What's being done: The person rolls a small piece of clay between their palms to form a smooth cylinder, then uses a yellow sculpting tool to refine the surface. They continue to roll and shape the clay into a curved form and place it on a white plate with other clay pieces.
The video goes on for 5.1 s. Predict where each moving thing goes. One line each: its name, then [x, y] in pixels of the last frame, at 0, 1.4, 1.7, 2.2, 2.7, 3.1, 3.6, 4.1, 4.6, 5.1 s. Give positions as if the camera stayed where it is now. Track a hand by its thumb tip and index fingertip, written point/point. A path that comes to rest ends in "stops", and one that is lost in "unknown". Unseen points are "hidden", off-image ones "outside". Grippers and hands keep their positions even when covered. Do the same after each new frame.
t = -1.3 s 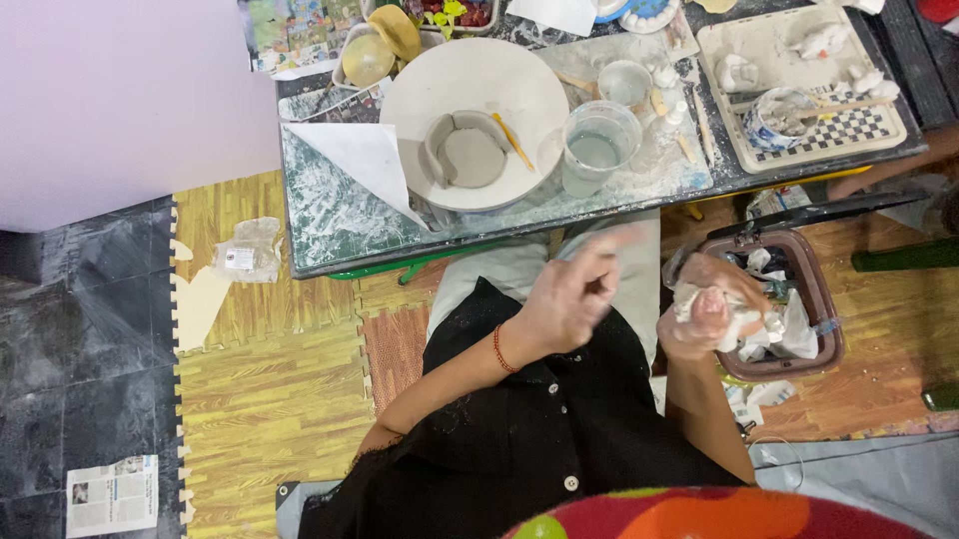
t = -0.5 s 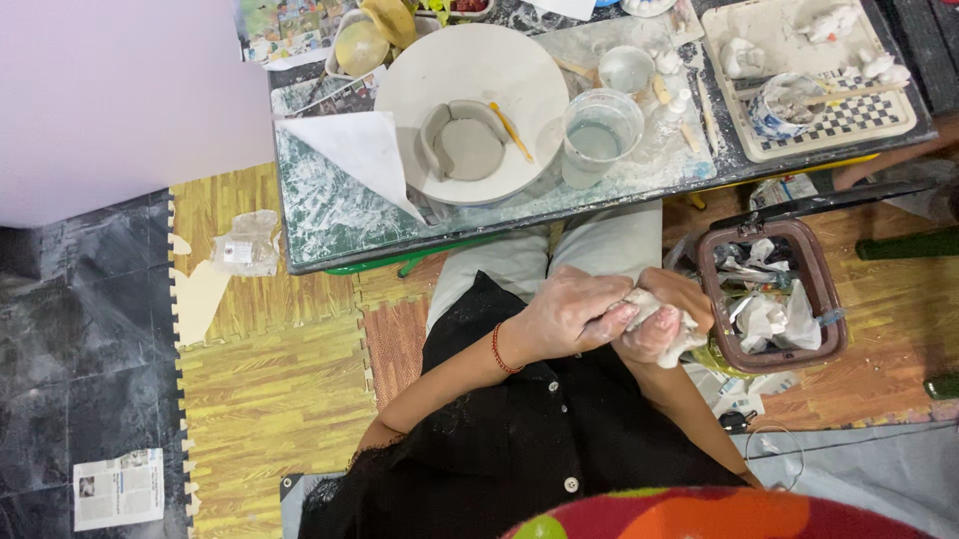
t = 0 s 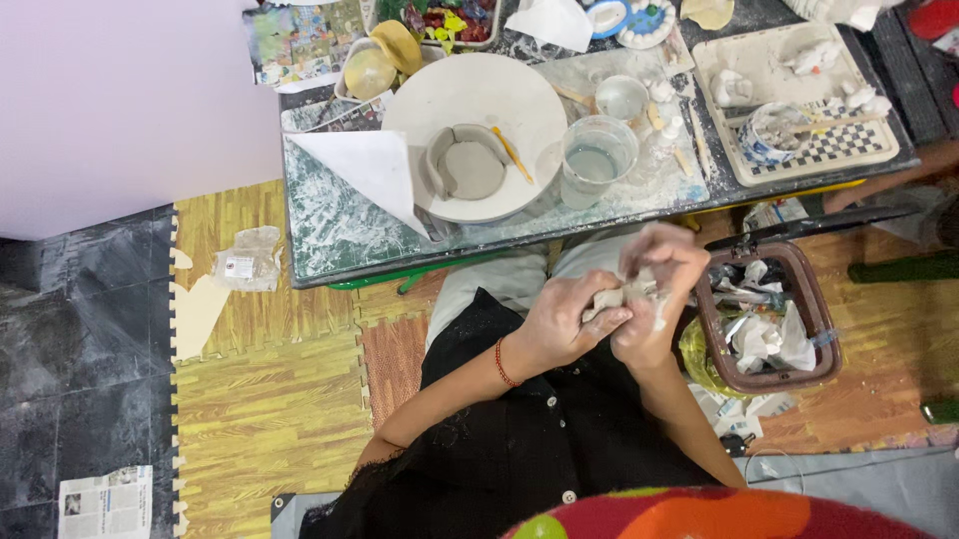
small lump of grey clay: [626, 299] [587, 271] [584, 259] [623, 262] [601, 275] [612, 287] [604, 273] [579, 263] [600, 250] [622, 278]
left hand: [629, 315]/[619, 287] [551, 261]/[587, 217] [547, 274]/[567, 213] [599, 267]/[623, 232] [583, 278]/[587, 248] [599, 296]/[612, 272] [566, 270]/[595, 245] [551, 255]/[531, 206] [552, 267]/[520, 210] [526, 241]/[551, 192]
right hand: [638, 301]/[650, 259] [607, 298]/[593, 244] [598, 281]/[602, 238] [616, 271]/[615, 250] [618, 267]/[618, 251] [609, 277]/[602, 280] [636, 257]/[616, 253] [597, 267]/[578, 230] [624, 233]/[602, 212] [656, 229]/[649, 284]

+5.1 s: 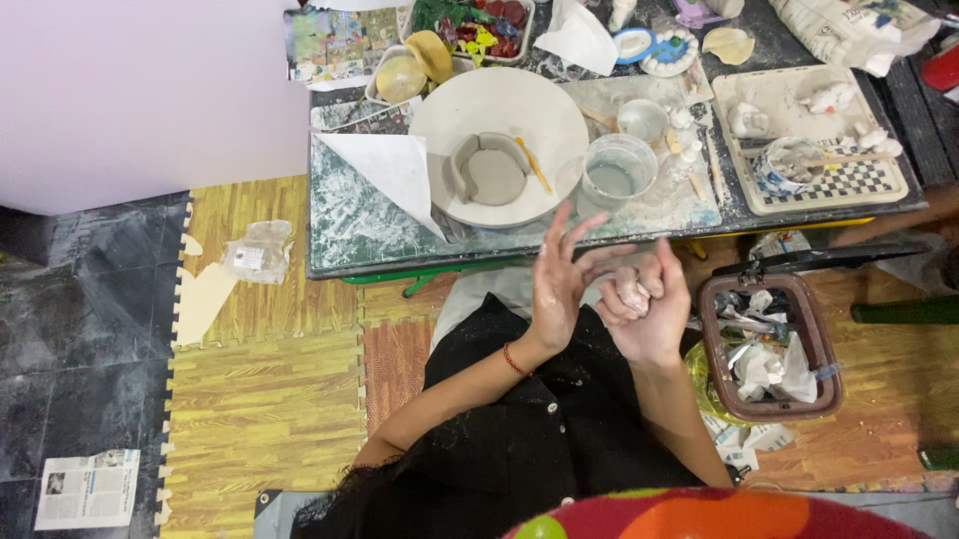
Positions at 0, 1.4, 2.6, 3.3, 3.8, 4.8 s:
small lump of grey clay: [632, 287] hidden [525, 284] [548, 259] [574, 261] [617, 264]
left hand: [543, 245]/[568, 200] [543, 251]/[546, 181] [499, 268]/[517, 159] [484, 236]/[503, 134] [429, 191]/[477, 118] [541, 208]/[548, 133]
right hand: [669, 242]/[658, 296] [525, 272]/[533, 159] [516, 307]/[581, 182] [536, 240]/[585, 125] [632, 186]/[573, 204] [629, 239]/[591, 188]

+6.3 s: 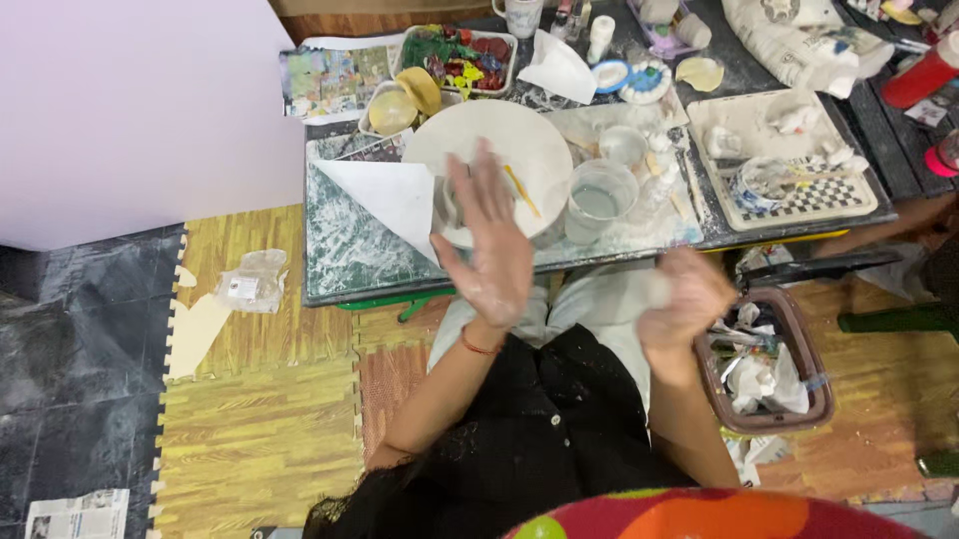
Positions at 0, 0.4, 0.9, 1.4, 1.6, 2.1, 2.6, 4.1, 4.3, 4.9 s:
small lump of grey clay: [655, 289] [662, 305] [611, 282] [574, 318] [602, 315] [595, 317] [588, 318] [564, 272] [580, 273] [583, 278]
left hand: [450, 242]/[475, 160] [485, 233]/[495, 152] [609, 243]/[620, 195] [529, 290]/[546, 194] [554, 303]/[578, 213] [524, 279]/[549, 179] [527, 276]/[552, 174] [522, 217]/[546, 138] [539, 252]/[552, 166] [472, 244]/[480, 142]
right hand: [591, 286]/[594, 298] [699, 301]/[648, 301] [621, 280]/[647, 228] [630, 320]/[630, 217] [673, 322]/[678, 197] [599, 350]/[621, 230] [543, 339]/[606, 245] [605, 273]/[607, 185] [627, 251]/[621, 165] [563, 268]/[530, 226]

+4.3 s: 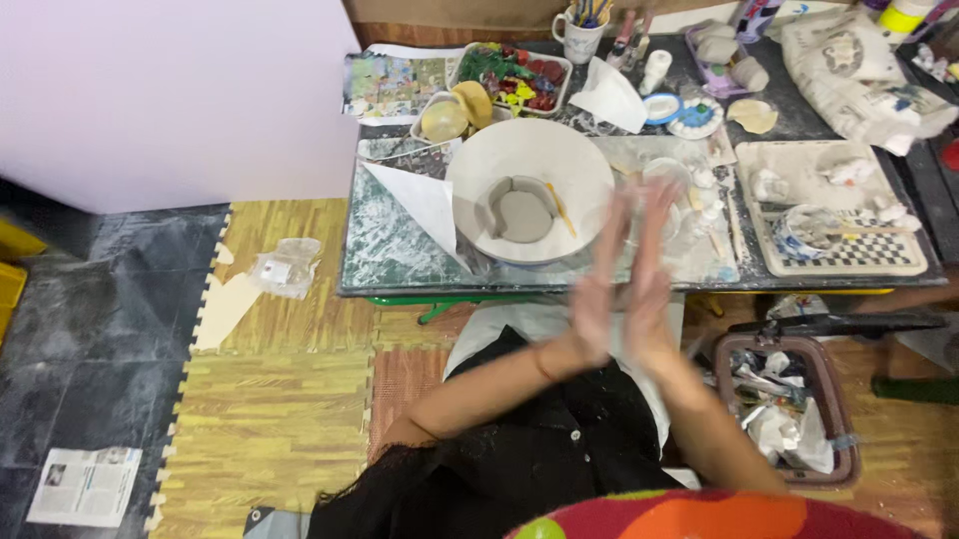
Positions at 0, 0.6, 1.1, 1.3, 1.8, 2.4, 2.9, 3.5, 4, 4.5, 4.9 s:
small lump of grey clay: [620, 296] [624, 301] [626, 305] [589, 318] [577, 309] [601, 318] [631, 305] [605, 321] [598, 318] [606, 316] [592, 331]
left hand: [584, 270]/[605, 187] [523, 254]/[541, 155] [596, 294]/[632, 214] [556, 302]/[582, 202] [540, 258]/[559, 185] [561, 295]/[601, 214] [568, 277]/[586, 201] [579, 263]/[614, 198] [563, 267]/[612, 211] [577, 264]/[613, 208] [582, 277]/[610, 218]
right hand: [672, 280]/[672, 194] [602, 289]/[569, 242] [685, 281]/[667, 191] [635, 309]/[618, 221] [616, 325]/[621, 229] [651, 305]/[647, 199] [718, 274]/[650, 185] [694, 284]/[685, 213] [633, 299]/[664, 208] [664, 280]/[676, 193] [638, 287]/[662, 200]

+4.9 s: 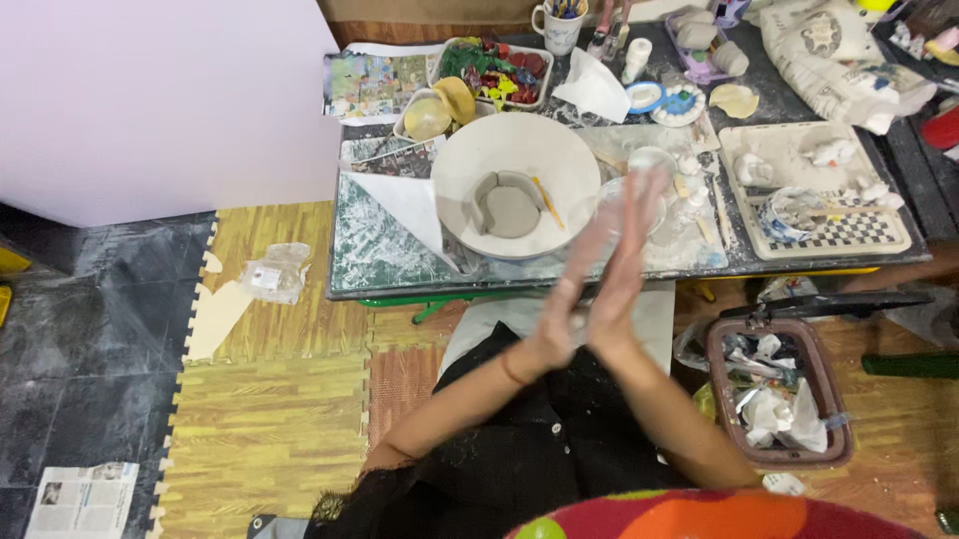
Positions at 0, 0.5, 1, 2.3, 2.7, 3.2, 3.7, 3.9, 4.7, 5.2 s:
small lump of grey clay: [578, 323] [560, 306] hidden [548, 318] [565, 342] stops
yellow sculpting tool: [547, 202] [547, 202] [550, 206] [668, 226] [656, 309] [622, 331] [621, 343] [638, 348] [619, 352] [598, 366]
left hand: [565, 270]/[591, 209] [533, 251]/[584, 211] [487, 252]/[498, 297] [511, 263]/[574, 229] [516, 293]/[607, 299] [504, 297]/[596, 315] [506, 298]/[594, 305] [508, 300]/[594, 307] [536, 288]/[612, 290] [531, 292]/[596, 301]
right hand: [620, 277]/[643, 189] [634, 247]/[612, 183] [563, 240]/[571, 215] [689, 237]/[693, 234] [731, 328]/[697, 325] [671, 342]/[664, 341] [654, 356]/[645, 349] [656, 362]/[646, 355] [637, 371]/[652, 362] [614, 380]/[621, 385]

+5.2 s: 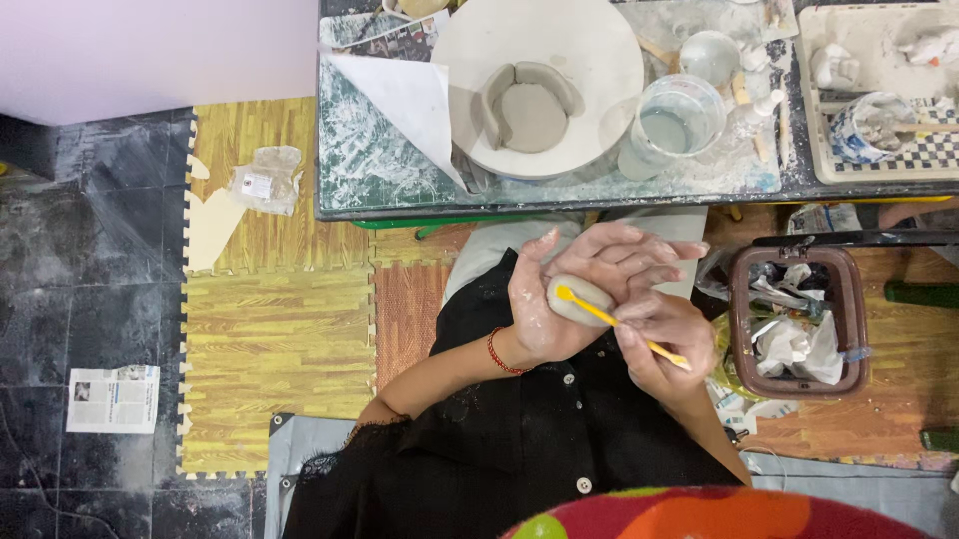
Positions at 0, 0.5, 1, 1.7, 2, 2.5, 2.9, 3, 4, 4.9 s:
small lump of grey clay: [578, 298] [574, 299] [572, 298] [558, 292] [554, 290] [550, 287] [547, 285] stops
yellow sculpting tool: [622, 326] [635, 345] [618, 368] [591, 344] [590, 342] [584, 335] [598, 345] [585, 337] [610, 344] [615, 321]
left hand: [545, 230]/[628, 248] [541, 233]/[626, 239] [524, 238]/[608, 239] [512, 241]/[564, 263] [503, 239]/[550, 260] [496, 242]/[542, 261] [493, 232]/[538, 255] [494, 230]/[536, 254] [502, 221]/[530, 250] [511, 215]/[534, 246]
right hand: [636, 331]/[643, 335] [637, 342]/[647, 351] [605, 355]/[621, 369] [593, 350]/[618, 360] [597, 348]/[617, 362] [589, 343]/[610, 357] [585, 339]/[612, 349] [582, 338]/[608, 348] [594, 330]/[625, 355] [624, 322]/[640, 338]

